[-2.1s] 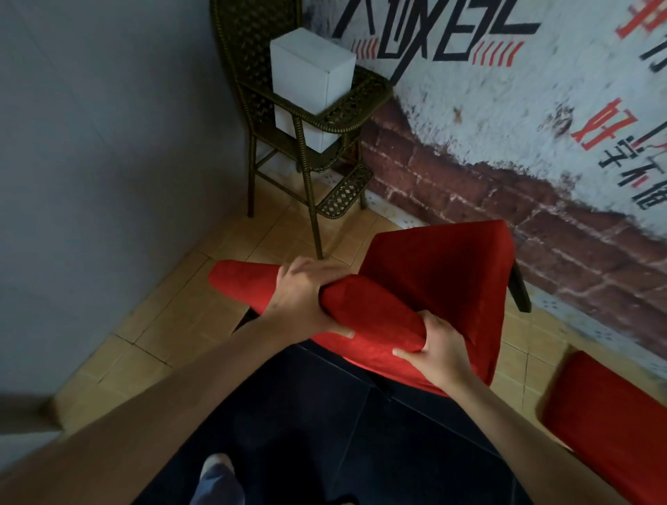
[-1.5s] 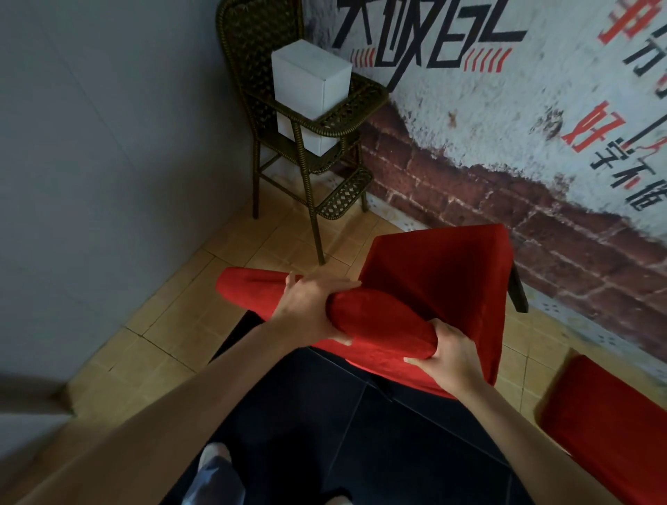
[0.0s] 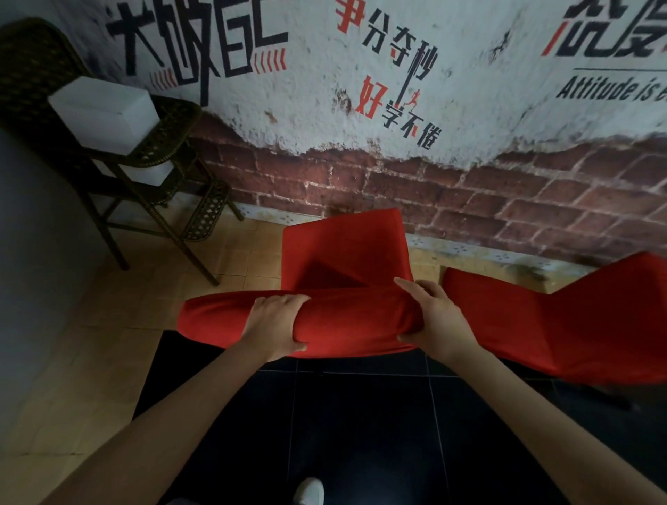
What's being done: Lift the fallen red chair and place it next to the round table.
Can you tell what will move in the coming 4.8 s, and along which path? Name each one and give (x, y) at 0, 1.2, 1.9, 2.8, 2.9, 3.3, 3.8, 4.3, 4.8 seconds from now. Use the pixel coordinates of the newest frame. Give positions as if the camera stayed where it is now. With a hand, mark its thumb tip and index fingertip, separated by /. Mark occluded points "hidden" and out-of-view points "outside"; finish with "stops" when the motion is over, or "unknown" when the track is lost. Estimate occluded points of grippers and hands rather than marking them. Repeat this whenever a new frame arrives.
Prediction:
red fabric-covered chair: (333, 292) (324, 335) (284, 297) stops
left hand: (309, 345)/(308, 294) (296, 381)/(310, 339) (367, 389)/(378, 328) (574, 361)/(564, 325) (575, 344)/(564, 311) (582, 302)/(569, 277) (574, 315)/(556, 293) (509, 346)/(493, 329) (484, 346)/(465, 329)
right hand: (397, 337)/(396, 275) (379, 426)/(398, 370) (430, 473)/(486, 407) (626, 412)/(658, 391) (624, 392)/(653, 373) (618, 341)/(639, 328) (600, 336)/(609, 324) (529, 354)/(541, 350) (508, 351)/(526, 352)

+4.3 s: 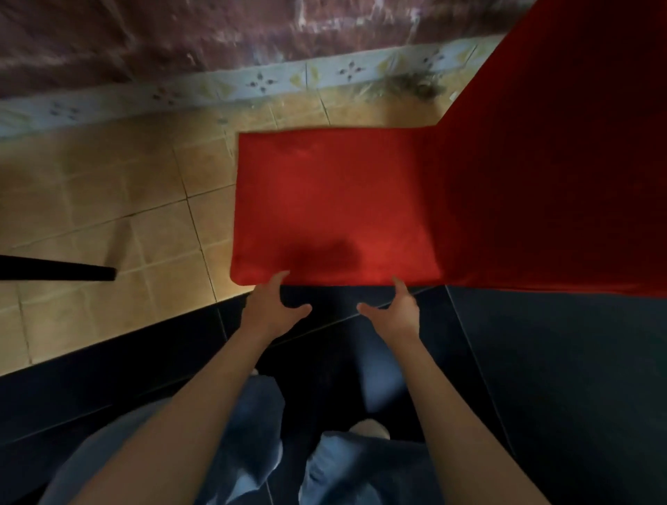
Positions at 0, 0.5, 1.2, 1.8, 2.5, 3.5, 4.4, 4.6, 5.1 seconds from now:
red fabric-covered chair: (448, 198) (448, 198) (425, 208) (425, 205) (423, 214) (406, 242) (394, 243) (393, 240) (397, 232)
left hand: (311, 305)/(285, 270) (306, 286)/(268, 265) (323, 260)/(272, 277) (322, 259)/(272, 275) (318, 270)/(266, 285) (281, 306)/(213, 331) (274, 319)/(196, 341) (273, 314)/(194, 333) (281, 290)/(204, 302)
right hand: (358, 305)/(393, 276) (352, 278)/(388, 265) (365, 259)/(417, 274) (365, 258)/(417, 271) (362, 269)/(414, 281) (338, 300)/(406, 312) (317, 321)/(385, 305) (320, 312)/(387, 298) (327, 285)/(386, 276)

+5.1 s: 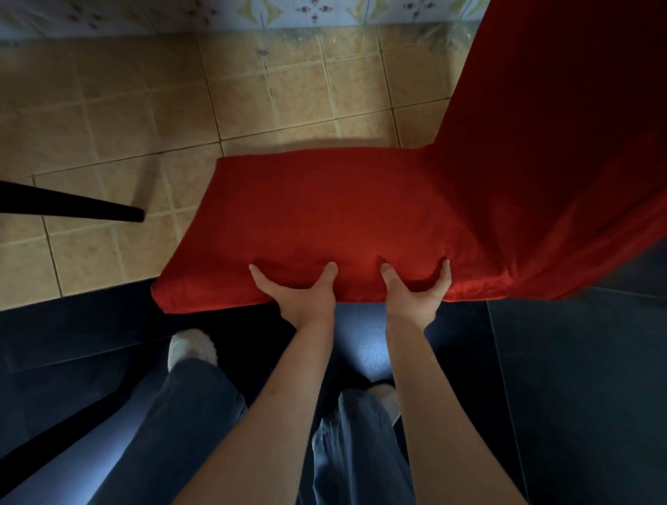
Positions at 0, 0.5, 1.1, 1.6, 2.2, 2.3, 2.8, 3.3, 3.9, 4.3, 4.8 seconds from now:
red fabric-covered chair: (464, 213) (429, 232) (400, 207) (400, 168) (397, 165) (398, 163) (400, 170) (382, 184) (381, 196) (344, 223) (354, 262)
left hand: (335, 261)/(252, 264) (293, 294)/(211, 296) (252, 275)/(176, 269) (242, 248)/(170, 235) (237, 246)/(163, 242) (233, 253)/(171, 243) (268, 248)/(236, 245) (262, 258)/(222, 253) (261, 275)/(221, 269) (209, 276)/(171, 261) (206, 293)/(182, 269)
right hand: (384, 262)/(445, 259) (346, 291)/(409, 285) (318, 263)/(389, 253) (316, 233)/(388, 221) (325, 246)/(386, 217) (324, 246)/(376, 218) (330, 258)/(361, 214) (337, 268)/(382, 247) (330, 283)/(377, 262) (269, 289)/(329, 279) (269, 307)/(327, 306)

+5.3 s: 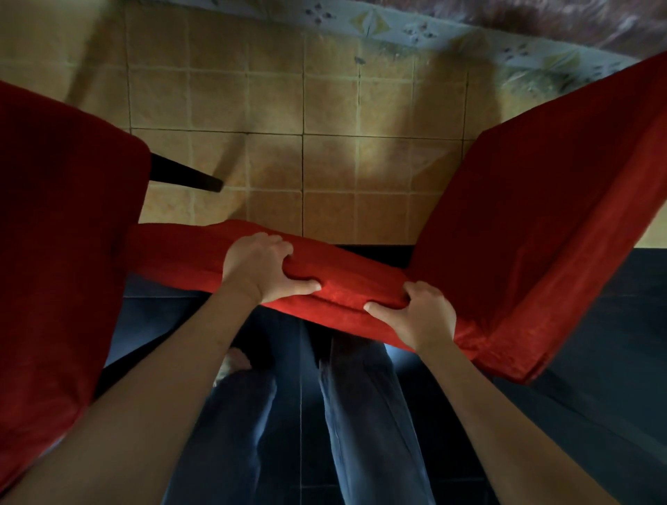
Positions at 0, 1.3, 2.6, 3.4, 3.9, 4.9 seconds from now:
red fabric-covered chair: (448, 281) (363, 279) (358, 281) (391, 295) (435, 313) (464, 337)
left hand: (321, 283)/(289, 259) (220, 270)/(200, 228) (197, 289)/(188, 237) (178, 310)/(161, 214) (170, 313)/(155, 240) (179, 329)/(154, 240)
right hand: (366, 303)/(403, 310) (257, 284)/(284, 258) (243, 282)/(287, 269) (261, 293)/(308, 278) (288, 313)/(330, 284) (313, 327)/(351, 289)

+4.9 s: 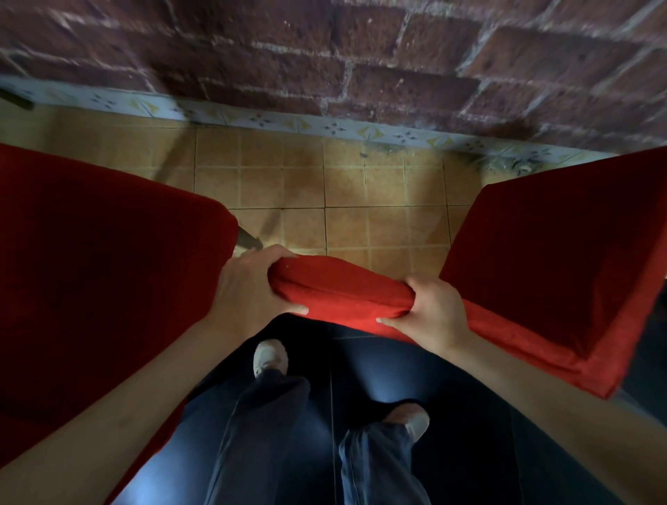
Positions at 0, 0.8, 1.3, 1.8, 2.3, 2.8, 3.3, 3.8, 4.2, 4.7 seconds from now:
red fabric-covered chair: (469, 302) (582, 313) outside outside outside hidden hidden hidden outside outside
left hand: (309, 311)/(297, 262) (352, 311)/(368, 263) (525, 387)/(543, 343) outside outside unknown
right hand: (376, 317)/(397, 291) (475, 345)/(491, 303) outside outside outside unknown

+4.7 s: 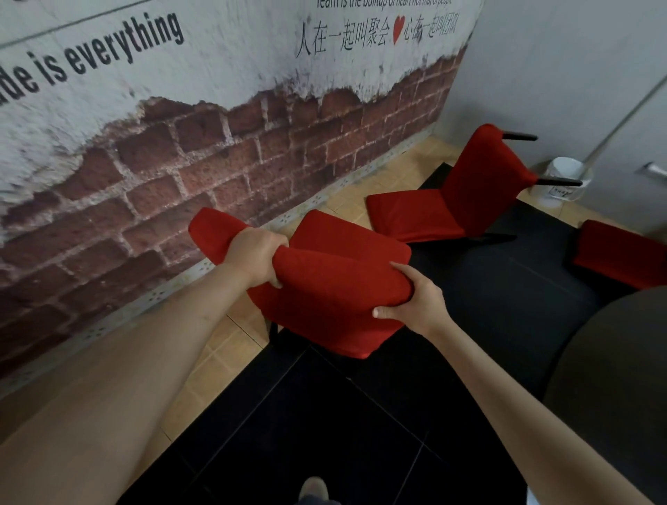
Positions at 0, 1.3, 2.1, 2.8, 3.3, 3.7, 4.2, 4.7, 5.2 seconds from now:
red fabric-covered chair: (325, 283) (153, 415) (130, 435) (249, 351) stops
left hand: (285, 290)/(286, 258) (86, 442)/(89, 394) (103, 427)/(128, 359) (395, 306)/(395, 263) (470, 247)/(463, 213) (463, 182)/(453, 159) (484, 140)/(473, 131) (468, 140)/(452, 134) (441, 165)/(426, 162)
right hand: (368, 315)/(388, 264) (211, 446)/(239, 397) outside/(269, 384) (453, 360)/(492, 298) (511, 288)/(541, 253) (498, 208)/(519, 189) (512, 164)/(526, 156) (490, 152)/(498, 148) (456, 176)/(462, 173)

